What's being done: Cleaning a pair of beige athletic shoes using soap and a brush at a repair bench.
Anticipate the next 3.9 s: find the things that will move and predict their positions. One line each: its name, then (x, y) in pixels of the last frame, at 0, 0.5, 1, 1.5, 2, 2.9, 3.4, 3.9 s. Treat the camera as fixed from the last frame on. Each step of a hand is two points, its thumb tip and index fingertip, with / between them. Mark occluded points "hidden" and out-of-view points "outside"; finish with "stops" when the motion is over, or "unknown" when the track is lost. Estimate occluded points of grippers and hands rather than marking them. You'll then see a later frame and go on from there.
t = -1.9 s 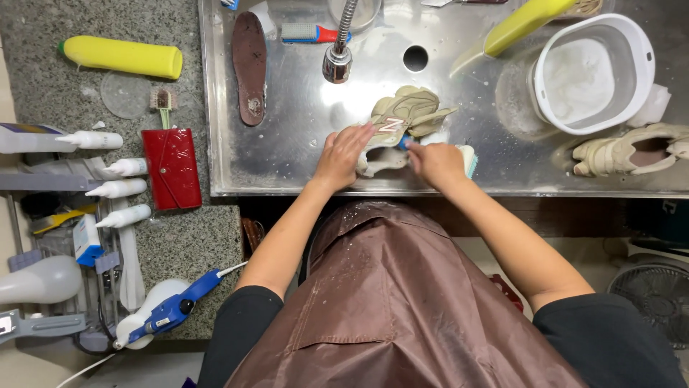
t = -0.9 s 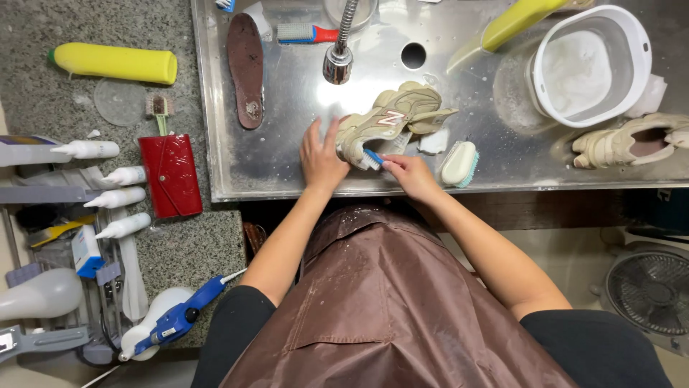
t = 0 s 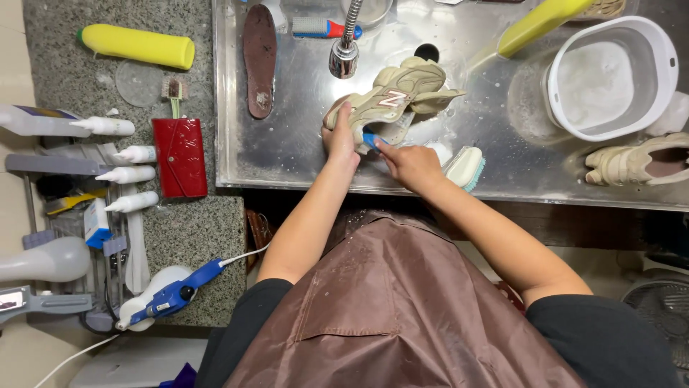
beige athletic shoe: (390, 102) (392, 92) (395, 99) (380, 99) (376, 101) (369, 102) (364, 103) (365, 92)
blue scrub brush with red handle: (374, 142) (379, 135) (373, 145) (374, 138) (380, 136) (394, 126) (420, 121) (385, 134)
left hand: (346, 103)/(343, 103) (346, 102)/(342, 105) (351, 97)/(344, 96) (342, 100)/(331, 104) (336, 111)/(331, 119) (327, 125)/(345, 118) (327, 138)/(360, 149) (364, 156)/(364, 136)
right hand: (380, 157)/(374, 143) (385, 135)/(379, 143) (382, 158)/(374, 141) (384, 156)/(380, 138) (384, 156)/(380, 139) (397, 149)/(393, 130) (418, 139)/(427, 124) (388, 143)/(395, 132)

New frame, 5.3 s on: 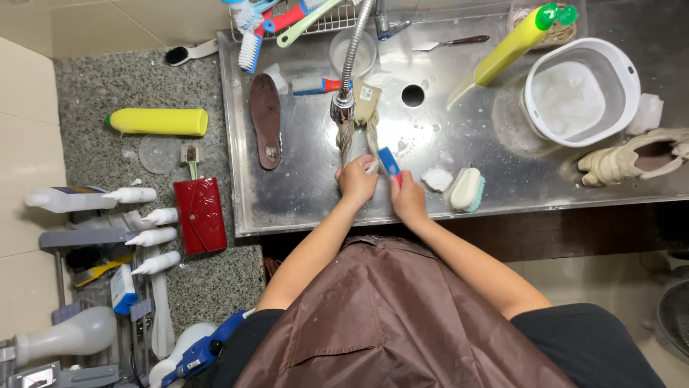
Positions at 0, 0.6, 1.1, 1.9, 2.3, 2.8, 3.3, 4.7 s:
beige athletic shoe: (358, 136) (357, 149) (357, 146) (356, 148) (358, 150) (354, 150) stops
blue scrub brush with red handle: (391, 165) (384, 169) (381, 143) (382, 167) (383, 132) (378, 144) (379, 153) (374, 143)
left hand: (375, 175)/(371, 159) (366, 152)/(373, 150) (363, 151)/(373, 143) (359, 150)/(372, 143) (356, 147)/(374, 145) (356, 144)/(373, 144) (356, 148)/(370, 146) (350, 145)/(370, 141)
right hand: (392, 176)/(398, 177) (386, 181)/(390, 166) (384, 158)/(390, 143) (381, 173)/(389, 154) (385, 147)/(391, 128) (382, 163)/(387, 145) (380, 163)/(382, 145) (379, 159)/(380, 142)

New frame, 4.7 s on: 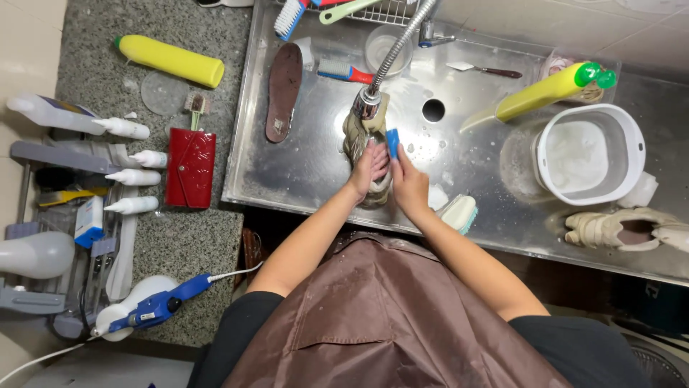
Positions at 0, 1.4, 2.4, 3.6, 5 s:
beige athletic shoe: (367, 147) (382, 155) (396, 171) (405, 152) (382, 154)
blue scrub brush with red handle: (393, 145) (407, 175) (417, 187) (615, 130) (369, 175)
left hand: (368, 141)/(387, 143) (388, 201)/(384, 187) (386, 210)/(386, 195) (394, 171)/(381, 147) (358, 144)/(368, 138)
right hand: (394, 163)/(400, 146) (420, 186)/(407, 171) (425, 197)/(413, 185) (609, 142)/(621, 133) (371, 188)/(373, 189)

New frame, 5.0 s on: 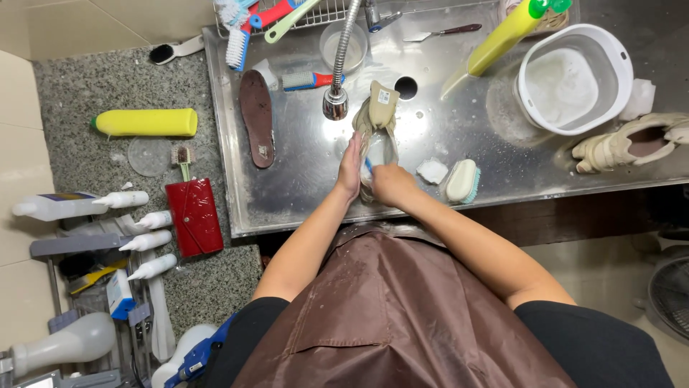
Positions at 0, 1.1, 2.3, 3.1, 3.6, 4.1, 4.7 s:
beige athletic shoe: (376, 142) (374, 138) (375, 141) (399, 137) (390, 141) (383, 149) (386, 148)
blue scrub brush with red handle: (369, 166) (368, 147) (373, 157) (398, 169) (386, 179) (398, 166) (373, 187)
left hand: (350, 140)/(358, 131) (341, 145)/(359, 133) (333, 144)/(359, 133) (372, 168)/(376, 168) (357, 159)/(363, 161) (354, 158)/(341, 161) (356, 158)/(344, 165)
right hand: (375, 178)/(377, 179) (371, 172)/(373, 155) (379, 169)/(377, 164) (407, 174)/(402, 178) (393, 184)/(382, 178) (397, 180)/(393, 168) (384, 189)/(382, 179)

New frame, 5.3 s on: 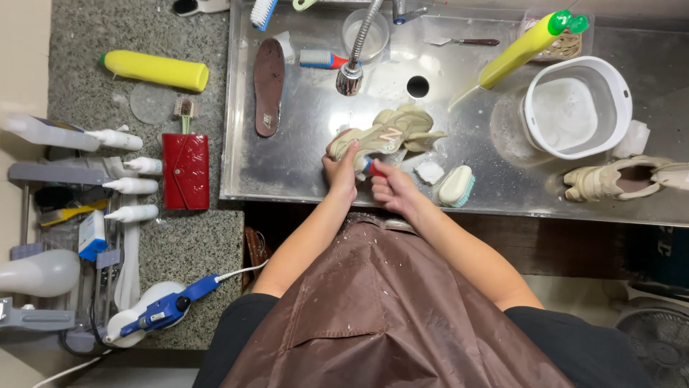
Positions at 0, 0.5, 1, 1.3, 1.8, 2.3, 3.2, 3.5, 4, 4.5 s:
beige athletic shoe: (385, 138) (384, 140) (380, 122) (375, 114) (366, 113) (355, 119) (368, 120) stops
blue scrub brush with red handle: (370, 166) (369, 171) (387, 150) (386, 140) (369, 150) (365, 146) (359, 136) (360, 138) (359, 124) (364, 121)
left hand: (355, 143)/(339, 145) (364, 143)/(330, 141) (359, 134)/(322, 136) (363, 130)/(324, 132) (345, 124)/(339, 128) (331, 149)/(326, 154) (346, 133)/(350, 125) (349, 134)/(350, 119) (348, 132)/(351, 117) (356, 129)/(353, 120)
right hand: (376, 159)/(379, 169) (375, 166)/(372, 175) (393, 141)/(397, 162) (391, 139)/(390, 151) (381, 155)/(374, 157) (372, 155)/(371, 150) (359, 150)/(365, 150) (360, 146)/(360, 150) (359, 136)/(358, 140) (363, 131)/(364, 134)

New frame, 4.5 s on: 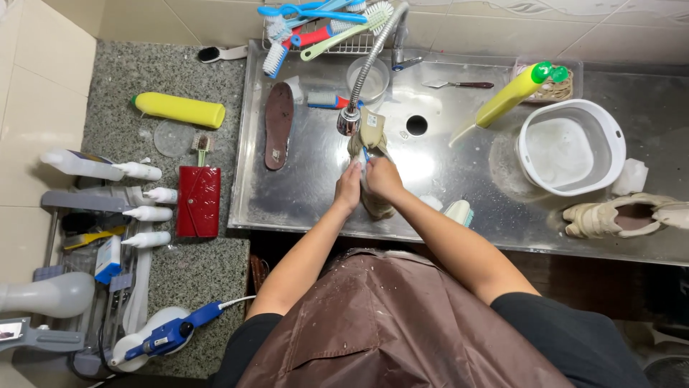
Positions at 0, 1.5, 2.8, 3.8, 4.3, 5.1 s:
beige athletic shoe: (371, 160) (377, 171) (376, 169) (381, 174) (381, 173) (391, 165)
blue scrub brush with red handle: (366, 157) (368, 173) (381, 185) (378, 191) (381, 182) (409, 192)
left hand: (358, 164)/(356, 157) (362, 172)/(357, 163) (375, 171)/(361, 154) (365, 163)/(369, 148) (377, 169)/(369, 151) (392, 185)/(379, 154)
right hand: (364, 166)/(365, 169) (376, 184)/(371, 176) (386, 190)/(386, 191) (379, 197)/(378, 191) (380, 189)/(379, 187) (420, 205)/(418, 192)

